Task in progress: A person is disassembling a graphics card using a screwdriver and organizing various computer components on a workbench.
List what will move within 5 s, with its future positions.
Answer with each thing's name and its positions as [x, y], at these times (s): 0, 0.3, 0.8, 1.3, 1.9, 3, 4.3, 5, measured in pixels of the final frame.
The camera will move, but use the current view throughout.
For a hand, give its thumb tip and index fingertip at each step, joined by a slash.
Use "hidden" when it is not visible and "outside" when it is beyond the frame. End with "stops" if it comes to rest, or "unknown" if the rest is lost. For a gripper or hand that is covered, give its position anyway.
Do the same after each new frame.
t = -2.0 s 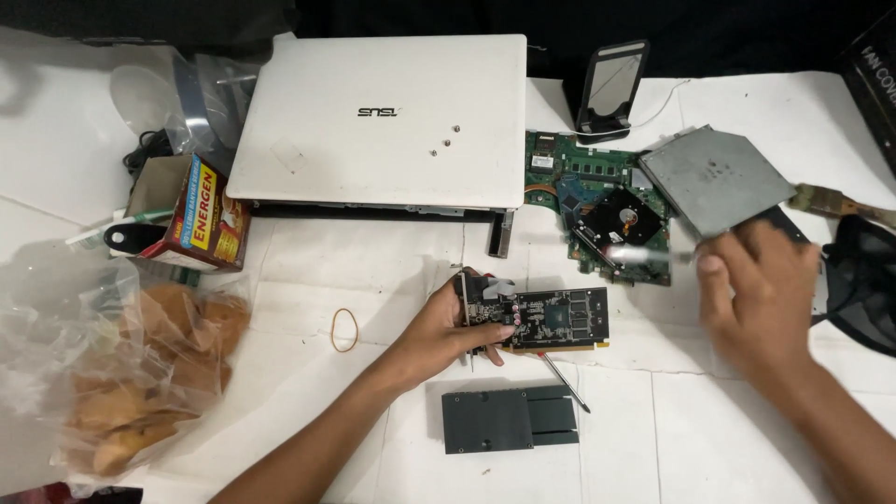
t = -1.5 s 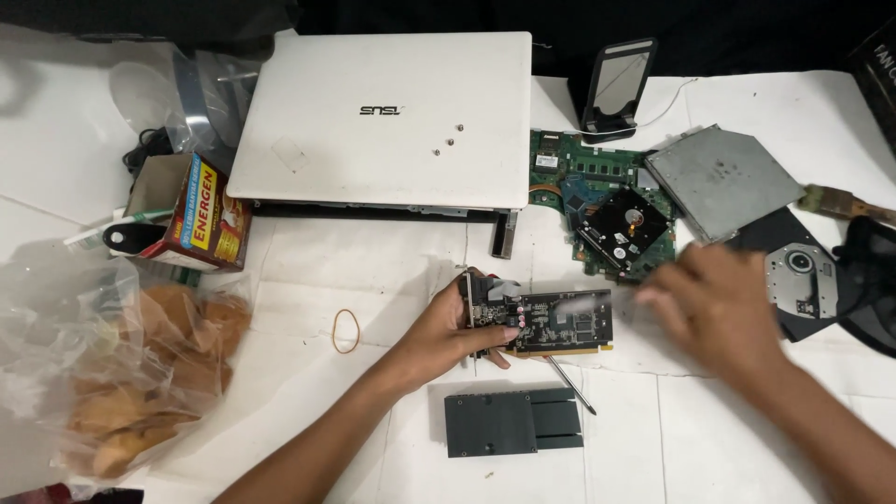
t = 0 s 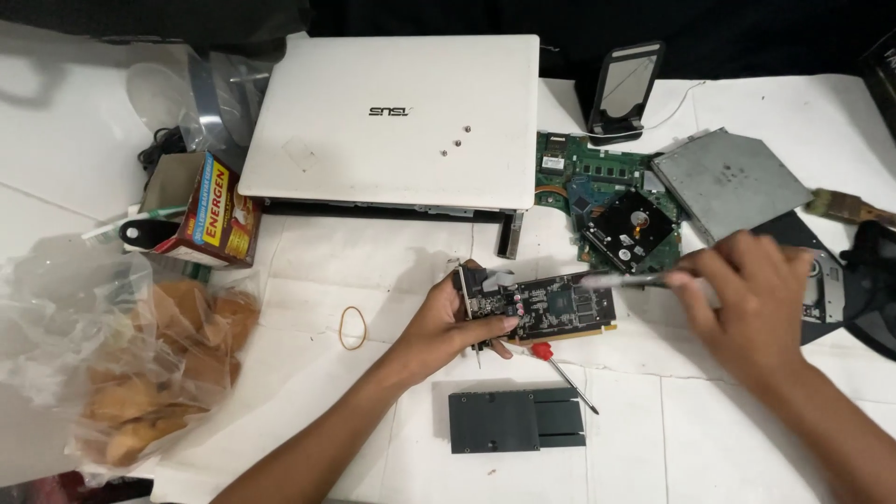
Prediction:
black graphics card: [540, 308] [541, 304] [539, 300] [549, 311] [541, 301] [535, 289] [551, 314] [538, 301]
clear toothbrush with red bristles: [655, 279] [649, 277] [632, 289] [606, 323] [632, 295] [617, 307] [602, 321] [635, 299]
left hand: [515, 324]/[504, 289] [515, 320]/[506, 287] [512, 319]/[509, 269] [522, 331]/[504, 303] [514, 324]/[510, 277] [510, 312]/[495, 279] [522, 334]/[510, 305] [511, 319]/[506, 274]
right hand: [677, 269]/[683, 262] [671, 271]/[687, 261] [662, 280]/[668, 283] [612, 329]/[643, 305] [646, 290]/[660, 278] [627, 314]/[652, 292] [608, 331]/[636, 304] [649, 304]/[675, 285]

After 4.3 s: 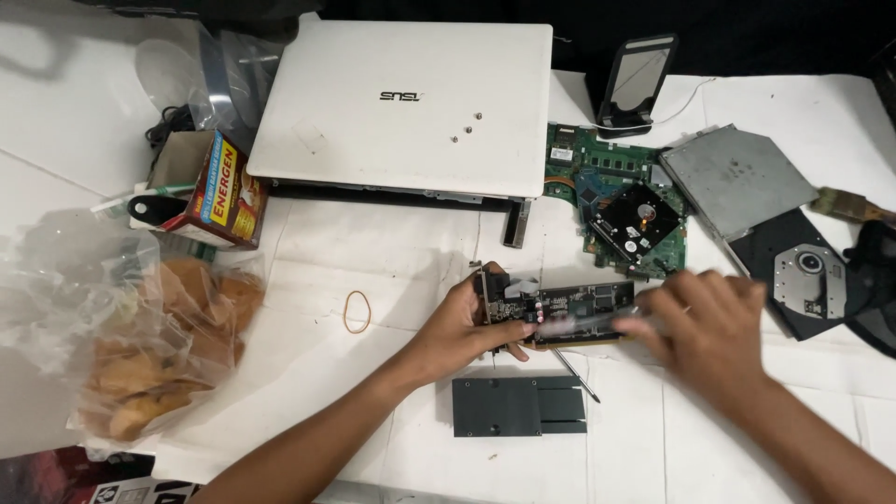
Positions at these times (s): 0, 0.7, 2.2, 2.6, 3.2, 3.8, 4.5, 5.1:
black graphics card: [560, 309] [548, 296] [557, 307] [555, 305] [557, 299] [559, 307] [551, 295] [555, 300]
clear toothbrush with red bristles: [609, 319] [643, 298] [656, 279] [637, 302] [624, 314] [607, 325] [677, 272] [625, 320]
left hand: [531, 328]/[520, 299] [521, 313]/[515, 269] [529, 324]/[512, 296] [528, 323]/[510, 293] [527, 320]/[509, 293] [533, 326]/[513, 300] [521, 312]/[517, 267] [526, 316]/[506, 290]
right hand: [615, 328]/[643, 303] [657, 303]/[682, 285] [669, 287]/[708, 270] [644, 314]/[677, 290] [622, 330]/[656, 295] [607, 335]/[650, 304] [683, 280]/[707, 272] [630, 333]/[664, 305]

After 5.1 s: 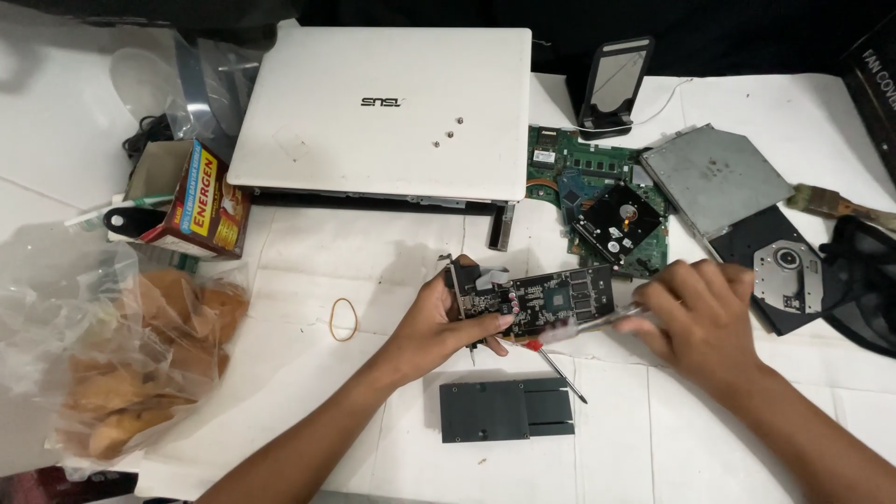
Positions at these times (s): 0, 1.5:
black graphics card: [536, 302] [545, 326]
clear toothbrush with red bristles: [609, 319] [583, 324]
left hand: [509, 320]/[489, 294] [516, 346]/[509, 310]
right hand: [613, 332]/[646, 303] [590, 330]/[628, 309]

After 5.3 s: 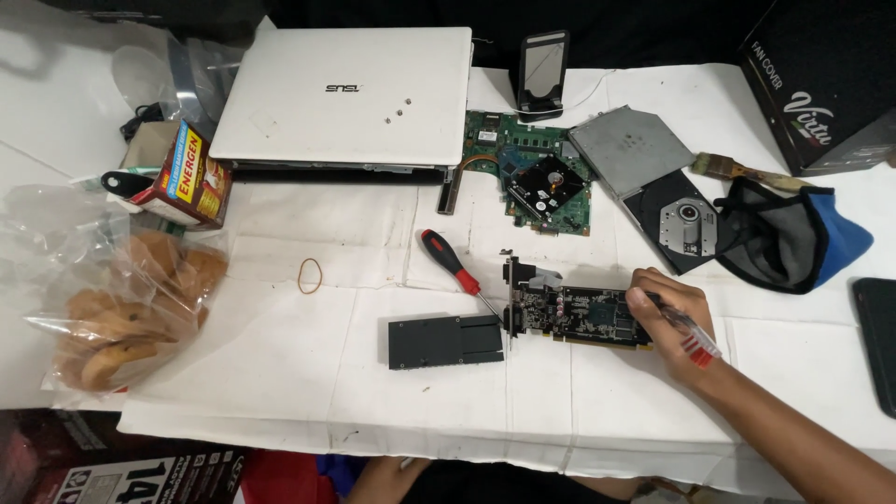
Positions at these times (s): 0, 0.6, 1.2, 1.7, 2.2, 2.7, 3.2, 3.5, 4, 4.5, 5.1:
black graphics card: [581, 314] [583, 310] [556, 316] [491, 264] [482, 267] [381, 203] [330, 176] [347, 190] [370, 199] [377, 200] [395, 209]
clear toothbrush with red bristles: [676, 321] [690, 307] [653, 320] [612, 256] [543, 311] [500, 289] [476, 268] [538, 247] [544, 155] [423, 371] [491, 308]
red and black screwdriver: [466, 280] [466, 280] [466, 280] [466, 280] [466, 280] [466, 280] [468, 257] [532, 222] [557, 159] stops
dark rectangular heatsink: [444, 342] [444, 342] [444, 342] [444, 342] [444, 342] [444, 342] [444, 342] [444, 342] [444, 342] [433, 345] [474, 303]
left hand: [441, 464]/[440, 426] [388, 476]/[398, 474] [448, 341]/[455, 277] [456, 248]/[460, 252] [442, 222]/[459, 223] [323, 190]/[337, 194] [263, 177]/[281, 175] [287, 181]/[304, 192] [310, 186]/[326, 192] [321, 184]/[332, 195] [334, 190]/[355, 186]
right hand: [631, 286]/[648, 324] [635, 289]/[651, 327] [604, 296]/[613, 329] [603, 283]/[588, 246] [549, 300]/[565, 286] [496, 293]/[498, 278] [489, 275]/[489, 258] [551, 231]/[538, 216] [547, 173]/[563, 145] [431, 368]/[454, 343] [479, 332]/[500, 297]

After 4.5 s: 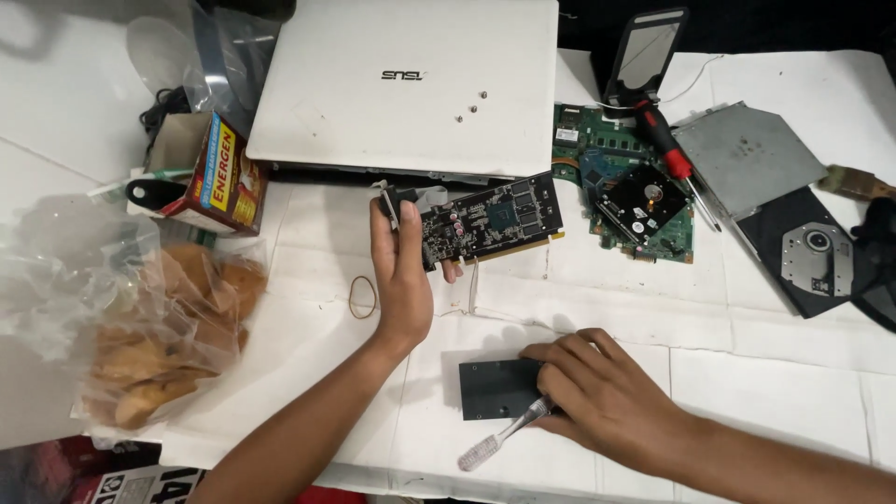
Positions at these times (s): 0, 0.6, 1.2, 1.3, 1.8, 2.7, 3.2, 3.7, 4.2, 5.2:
black graphics card: [476, 224] [496, 235] [561, 273] [560, 285] [561, 282] [562, 286] [562, 289] [558, 268] [552, 269] [562, 283]
clear toothbrush with red bristles: [518, 423] [592, 346] [646, 267] [621, 292] [613, 300] [639, 271] [637, 291] [662, 257] [583, 264] [634, 258]
dark rectangular heatsink: [524, 388] [568, 337] [551, 391] stops
left hand: [411, 203]/[418, 214] [426, 211]/[444, 202] [510, 241]/[496, 213] [515, 243]/[507, 215] [524, 241]/[529, 228] [528, 243]/[528, 226] [526, 246]/[528, 229] [507, 238]/[472, 226] [504, 239]/[482, 218] [524, 248]/[495, 223]
right hand: [526, 418]/[555, 392] [575, 373]/[606, 336] [676, 271]/[665, 269] [650, 283]/[655, 275] [636, 298]/[651, 280] [675, 270]/[678, 265] [676, 276]/[678, 273] [687, 263]/[686, 251] [628, 272]/[614, 260] [662, 245]/[676, 236]

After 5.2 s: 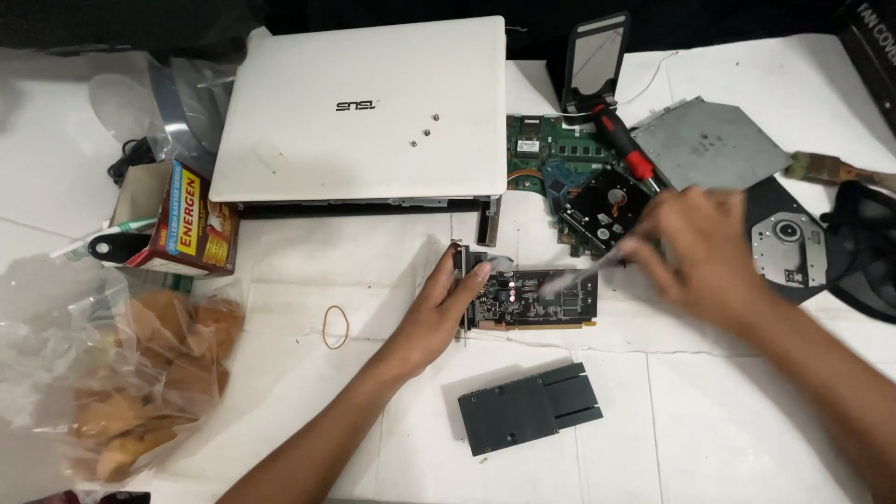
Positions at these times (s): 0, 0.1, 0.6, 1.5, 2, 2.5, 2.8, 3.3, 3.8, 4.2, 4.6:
clear toothbrush with red bristles: [602, 263] [604, 264] [626, 252] [594, 261] [616, 249] [627, 250] [630, 255] [600, 260] [565, 293] [608, 264] [596, 292]
right hand: [626, 249]/[641, 238] [623, 253]/[641, 249] [640, 243]/[659, 232] [598, 270]/[625, 259] [618, 253]/[641, 246] [642, 244]/[663, 228] [640, 244]/[658, 233] [618, 252]/[648, 242] [590, 275]/[613, 262] [619, 258]/[639, 244] [622, 265]/[633, 247]

